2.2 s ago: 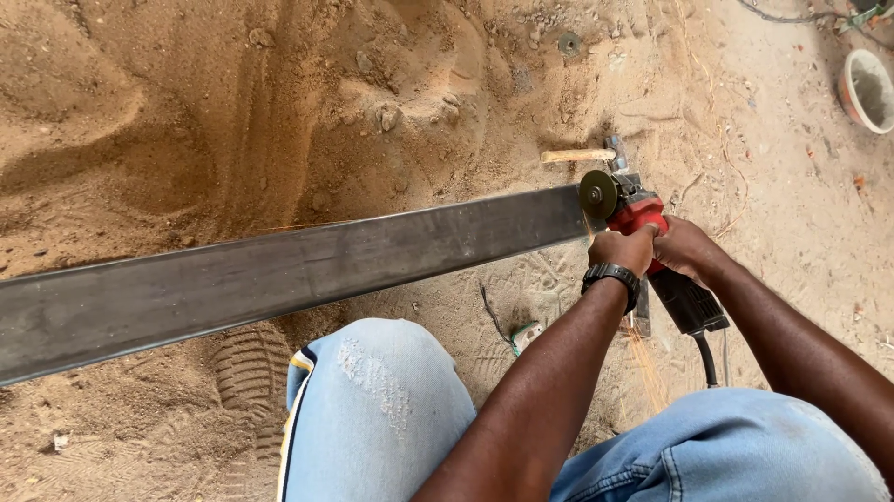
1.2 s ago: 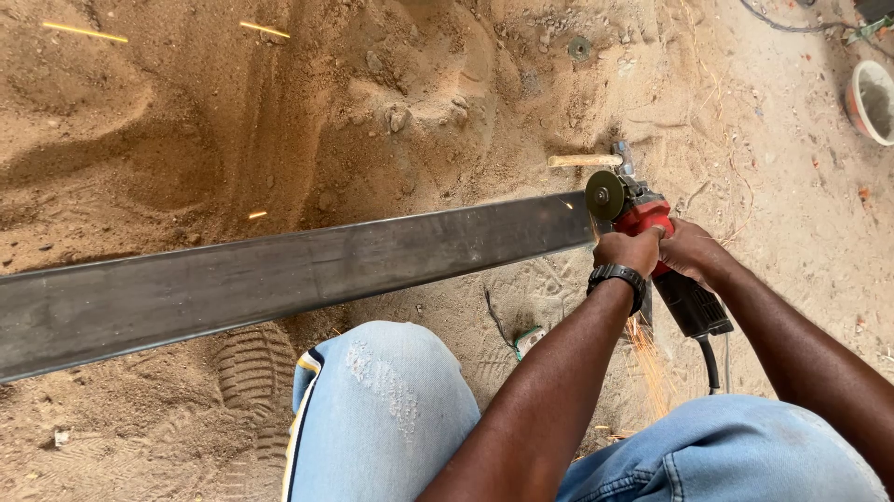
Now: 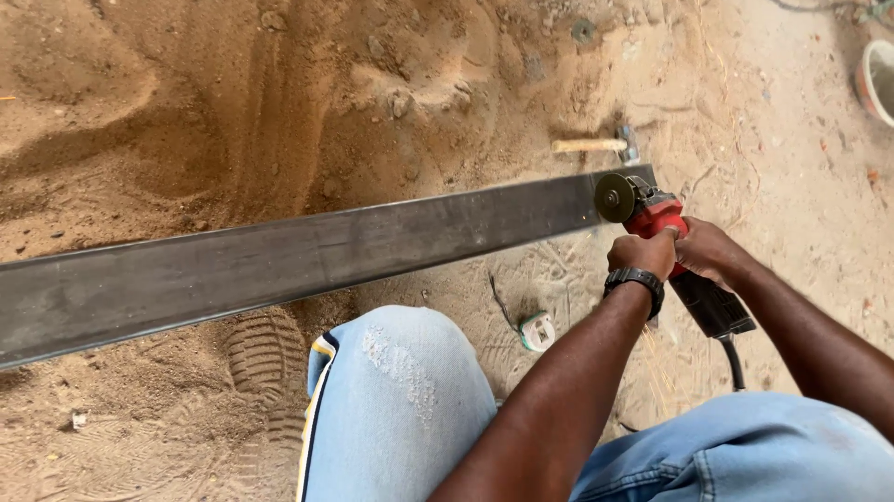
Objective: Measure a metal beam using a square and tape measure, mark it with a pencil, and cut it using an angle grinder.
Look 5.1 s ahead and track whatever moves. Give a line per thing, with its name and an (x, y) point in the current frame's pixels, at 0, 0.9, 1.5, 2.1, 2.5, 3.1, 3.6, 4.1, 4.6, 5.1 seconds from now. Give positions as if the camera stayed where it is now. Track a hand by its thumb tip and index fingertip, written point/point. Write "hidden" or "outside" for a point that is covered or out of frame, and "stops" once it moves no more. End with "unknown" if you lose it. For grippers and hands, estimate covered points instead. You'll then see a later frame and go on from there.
red and black angle grinder: (666, 230) (674, 247) (667, 250) (662, 246) (657, 242) (656, 227) (650, 224) (876, 287) outside (834, 364)
left hand: (677, 231)/(644, 244) (683, 246)/(651, 262) (680, 248)/(643, 266) (672, 244)/(639, 262) (663, 243)/(627, 259) (665, 226)/(633, 241) (657, 225)/(633, 248) (859, 406)/(868, 373) outside/(890, 477) (761, 410)/(736, 342)
right hand: (658, 250)/(658, 240) (662, 262)/(665, 254) (660, 264)/(660, 258) (651, 260)/(654, 253) (644, 258)/(646, 251) (645, 242)/(645, 242) (636, 233)/(639, 237) (832, 302)/(838, 308) outside/(888, 415) (818, 381)/(821, 360)

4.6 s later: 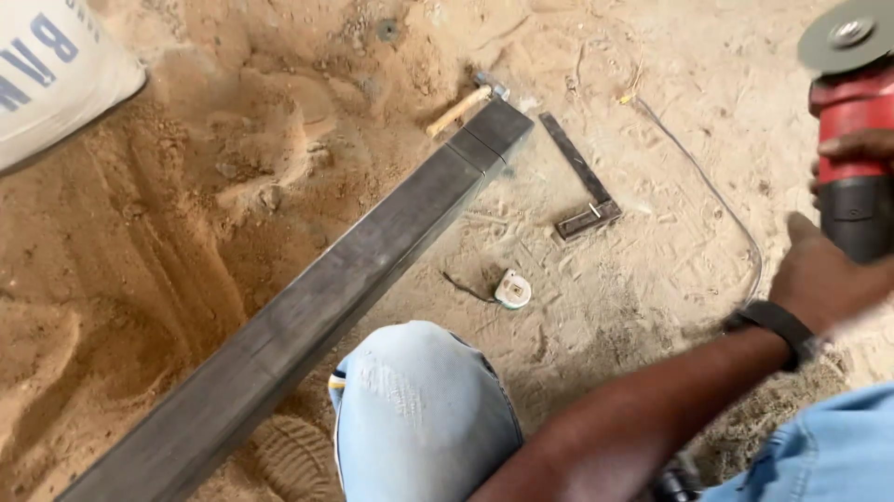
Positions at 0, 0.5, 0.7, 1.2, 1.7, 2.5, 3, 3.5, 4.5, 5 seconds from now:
red and black angle grinder: (855, 132) (724, 158) (695, 175) (648, 245) (690, 201) (690, 201) (690, 201) (690, 201) (639, 229) (638, 213)
long gray square metal beam: (286, 332) (286, 332) (286, 332) (286, 332) (227, 307) (241, 302) (277, 299) (310, 314) (253, 278) (228, 272)
left hand: (884, 278)/(809, 231) (677, 240)/(627, 194) (490, 171)/(443, 114) (67, 365)/(9, 240) (297, 294)/(253, 209) (242, 257)/(228, 266) (267, 333)/(212, 242) (275, 353)/(246, 278) (229, 291)/(217, 255) (252, 250)/(198, 249)
right hand: (807, 166)/(794, 173) (732, 179)/(726, 158) (694, 203)/(691, 187) (632, 248)/(644, 245) (501, 121)/(496, 136) (468, 69)/(463, 109) (518, 157)/(521, 181) (547, 141)/(546, 175) (643, 270)/(656, 257) (631, 238)/(626, 246)

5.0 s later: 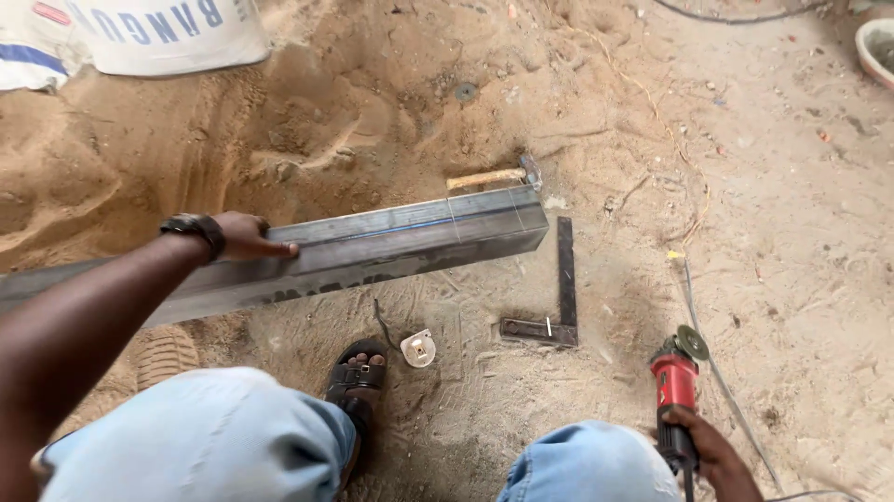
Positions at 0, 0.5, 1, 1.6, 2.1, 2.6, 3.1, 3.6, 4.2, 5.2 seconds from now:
red and black angle grinder: (676, 393) (761, 332) (752, 290) (641, 277) (612, 276) (606, 279) (606, 279) (599, 235) (659, 288) (612, 296)
long gray square metal beam: (279, 265) (352, 212) stops
left hand: (292, 256)/(269, 242) (492, 308)/(517, 268) (661, 379)/(671, 319) (669, 277)/(667, 299) (626, 273)/(629, 297) (619, 275)/(621, 302) (620, 274)/(621, 301) (617, 233)/(626, 257) (674, 288)/(659, 311) (619, 294)/(622, 316)
right hand: (666, 418)/(661, 425) (716, 353)/(732, 337) (727, 290)/(735, 280) (658, 291)/(657, 285) (633, 298)/(636, 288) (627, 300)/(633, 291) (626, 302)/(630, 292) (613, 258)/(611, 249) (651, 306)/(654, 297) (618, 302)/(616, 307)

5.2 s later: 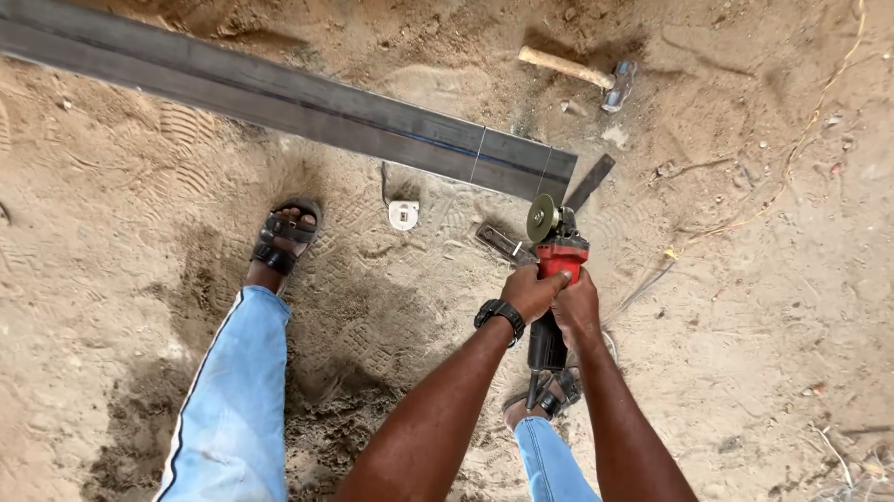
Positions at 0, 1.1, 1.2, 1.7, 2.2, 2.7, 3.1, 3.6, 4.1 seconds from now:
red and black angle grinder: (557, 275) (568, 271) (568, 269) (571, 266) (573, 263) (576, 258) stops
left hand: (566, 274)/(557, 285) (579, 268)/(565, 284) (581, 267)/(564, 279) (584, 263)/(564, 275) (585, 261)/(566, 277) (589, 257)/(564, 270) (589, 255)/(569, 270) stops
right hand: (562, 276)/(561, 273) (567, 266)/(568, 263) (567, 264)/(567, 261) (561, 263)/(563, 258) (563, 265)/(566, 260) (565, 264)/(571, 255) (566, 263)/(574, 255) (568, 260)/(575, 253) (569, 257)/(579, 250)

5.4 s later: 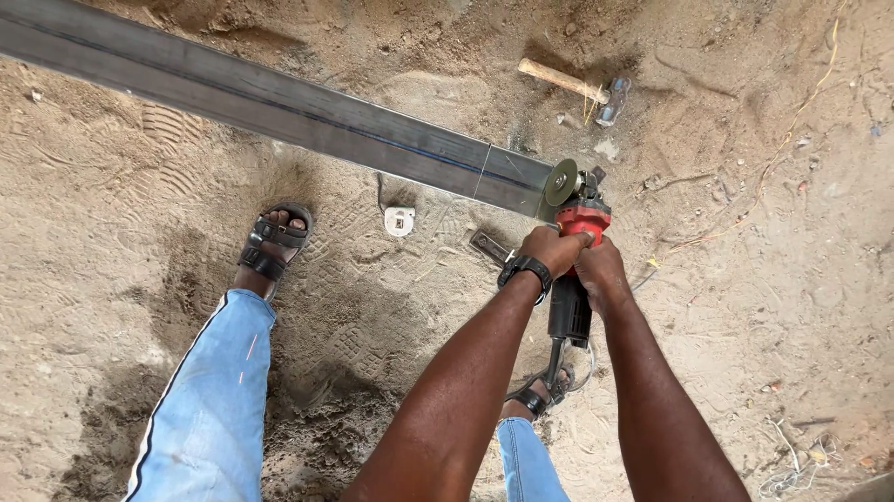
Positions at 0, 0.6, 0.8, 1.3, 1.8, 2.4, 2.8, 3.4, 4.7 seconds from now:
red and black angle grinder: (578, 240) (580, 236) (580, 234) (568, 270) (569, 273) (570, 272) (576, 253) (571, 263) (579, 257)
left hand: (592, 241)/(569, 251) (594, 236)/(569, 247) (595, 235)/(567, 244) (581, 269)/(556, 281) (581, 272)/(553, 283) (580, 272)/(558, 284) (588, 255)/(558, 266) (581, 261)/(557, 276) (584, 258)/(562, 273)
right hand: (564, 245)/(568, 239) (566, 242)/(569, 237) (568, 240)/(570, 236) (565, 272)/(560, 267) (560, 279)/(559, 271) (563, 277)/(561, 271) (566, 260)/(566, 259) (561, 266)/(561, 263) (569, 263)/(570, 260)

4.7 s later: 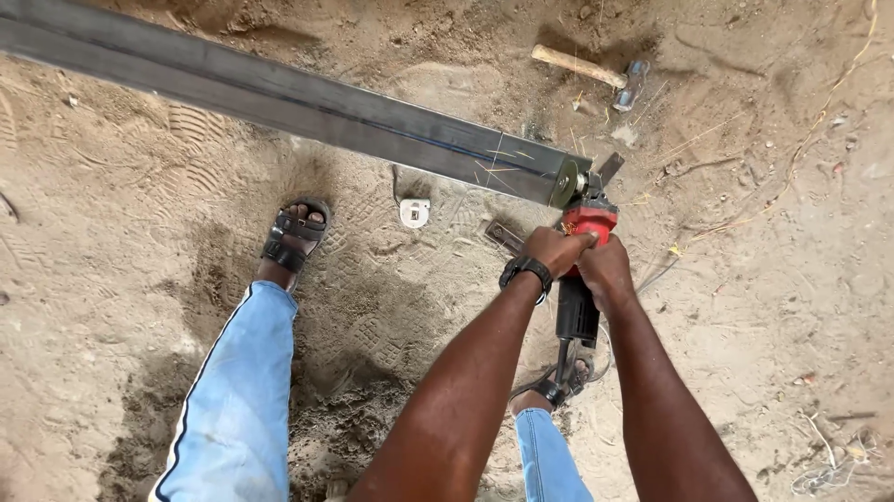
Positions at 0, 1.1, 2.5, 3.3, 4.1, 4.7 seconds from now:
red and black angle grinder: (588, 240) (589, 220) (504, 264) (510, 256) (511, 253) (513, 246)
left hand: (593, 241)/(571, 257) (597, 219)/(568, 234) (510, 278)/(494, 249) (509, 263)/(504, 245) (509, 253)/(504, 240) (511, 244)/(509, 242)
right hand: (577, 246)/(579, 243) (575, 222)/(576, 227) (485, 267)/(510, 265) (484, 257)/(530, 256) (491, 258)/(522, 258) (498, 252)/(524, 250)

